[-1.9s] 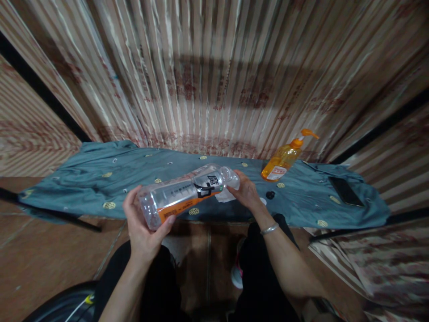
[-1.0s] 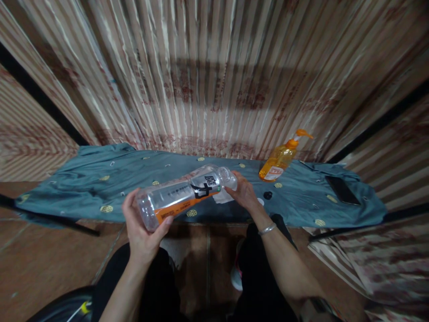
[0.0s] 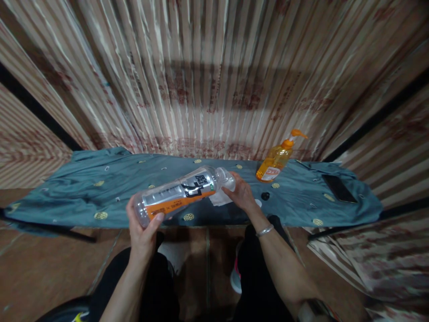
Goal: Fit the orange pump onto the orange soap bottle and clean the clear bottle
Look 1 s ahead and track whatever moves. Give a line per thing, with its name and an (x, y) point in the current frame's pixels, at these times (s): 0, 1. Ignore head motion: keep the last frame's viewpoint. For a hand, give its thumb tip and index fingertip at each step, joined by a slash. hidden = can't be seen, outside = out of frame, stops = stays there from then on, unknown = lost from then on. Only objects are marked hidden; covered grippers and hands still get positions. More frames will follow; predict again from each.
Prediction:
left hand: (161, 212)/(140, 194) (167, 202)/(150, 188)

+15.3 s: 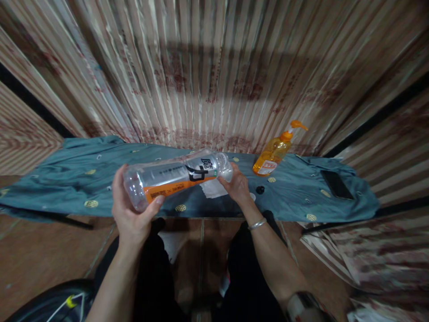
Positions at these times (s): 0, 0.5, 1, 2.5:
left hand: (164, 196)/(124, 165) (163, 196)/(124, 164) (164, 195)/(125, 164) (170, 190)/(133, 160)

